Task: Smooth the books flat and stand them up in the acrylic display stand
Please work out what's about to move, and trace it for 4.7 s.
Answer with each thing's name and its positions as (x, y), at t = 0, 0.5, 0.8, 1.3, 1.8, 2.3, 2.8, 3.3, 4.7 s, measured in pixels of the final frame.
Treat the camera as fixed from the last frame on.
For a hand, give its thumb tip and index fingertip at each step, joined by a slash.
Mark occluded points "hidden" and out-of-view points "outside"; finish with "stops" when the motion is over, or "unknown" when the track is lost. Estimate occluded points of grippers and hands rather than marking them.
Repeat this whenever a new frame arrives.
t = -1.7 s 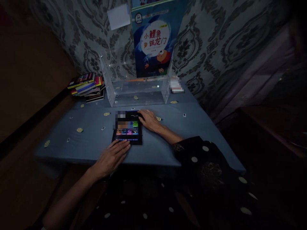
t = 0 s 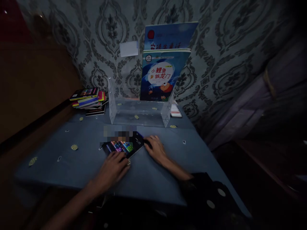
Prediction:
dark blue paperback book: (124, 145) (123, 143) (123, 143) (123, 143) (123, 143) (123, 147) (125, 150) (126, 152) (128, 156)
left hand: (128, 164)/(127, 165) (134, 136)/(136, 129) (138, 139)/(141, 132) (135, 140)/(137, 132) (117, 141)/(120, 134) (118, 142)/(118, 141) (125, 134)/(129, 130) (126, 137)/(130, 132) (128, 138)/(131, 134)
right hand: (144, 143)/(141, 139) (144, 148)/(141, 143) (144, 148)/(141, 138) (144, 148)/(140, 142) (120, 144)/(117, 135) (124, 138)/(122, 133) (128, 139)/(126, 133) (129, 139)/(127, 132) (134, 144)/(133, 137)

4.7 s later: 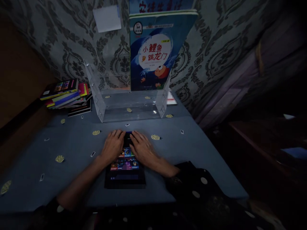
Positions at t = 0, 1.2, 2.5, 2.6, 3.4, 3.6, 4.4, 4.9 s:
dark blue paperback book: (125, 158) (128, 159) (126, 153) (127, 151) stops
left hand: (122, 138)/(125, 133) (122, 137)/(125, 132) (115, 137)/(115, 139) (115, 137)/(115, 139) (118, 140)/(121, 136) (121, 141)/(125, 134) (124, 141)/(127, 134) (124, 140)/(127, 134)
right hand: (130, 144)/(128, 135) (128, 144)/(123, 137) (127, 176)/(120, 153) (130, 173)/(121, 152) (122, 151)/(121, 138) (124, 149)/(124, 137) (127, 150)/(126, 136) (137, 140)/(133, 135)

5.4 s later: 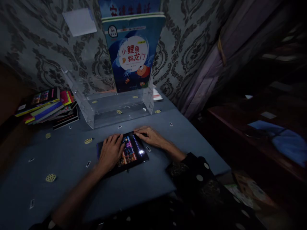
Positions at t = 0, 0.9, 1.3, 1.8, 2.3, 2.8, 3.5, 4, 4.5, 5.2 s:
dark blue paperback book: (122, 152) (123, 156) (133, 157) (132, 157) (132, 157) (132, 172) (129, 180) (103, 156) (121, 151) (124, 153)
left hand: (123, 143)/(124, 135) (135, 140)/(137, 132) (121, 138)/(115, 139) (124, 139)/(125, 133) (128, 139)/(130, 132) (132, 153)/(135, 143) (131, 157)/(135, 147) (89, 191)/(97, 171) unknown
right hand: (136, 134)/(132, 135) (139, 128)/(133, 125) (134, 136)/(129, 133) (132, 141)/(126, 136) (137, 140)/(132, 133) (151, 186)/(142, 157) (145, 172)/(135, 165) (118, 143)/(119, 134) (127, 130)/(124, 123) (122, 143)/(117, 136)

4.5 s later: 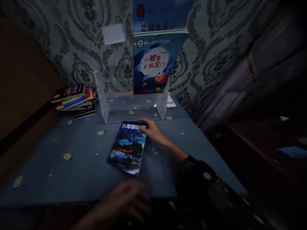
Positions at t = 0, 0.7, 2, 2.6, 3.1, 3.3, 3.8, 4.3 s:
dark blue paperback book: (129, 146) (131, 150) (138, 155) (136, 148) (139, 144) stops
right hand: (138, 128)/(136, 122) (131, 139)/(127, 132) (130, 132)/(123, 119) (131, 169)/(126, 152) (129, 143)/(126, 134) (128, 142)/(127, 133) (138, 140)/(136, 132) (148, 142)/(146, 132)

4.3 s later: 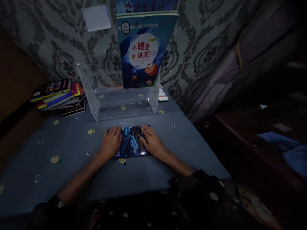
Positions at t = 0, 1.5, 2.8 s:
dark blue paperback book: (130, 141) (114, 151) (115, 152)
left hand: (121, 135)/(122, 128) (110, 132)/(111, 127) (118, 137)/(119, 128)
right hand: (140, 137)/(138, 128) (120, 136)/(116, 128) (129, 137)/(127, 130)

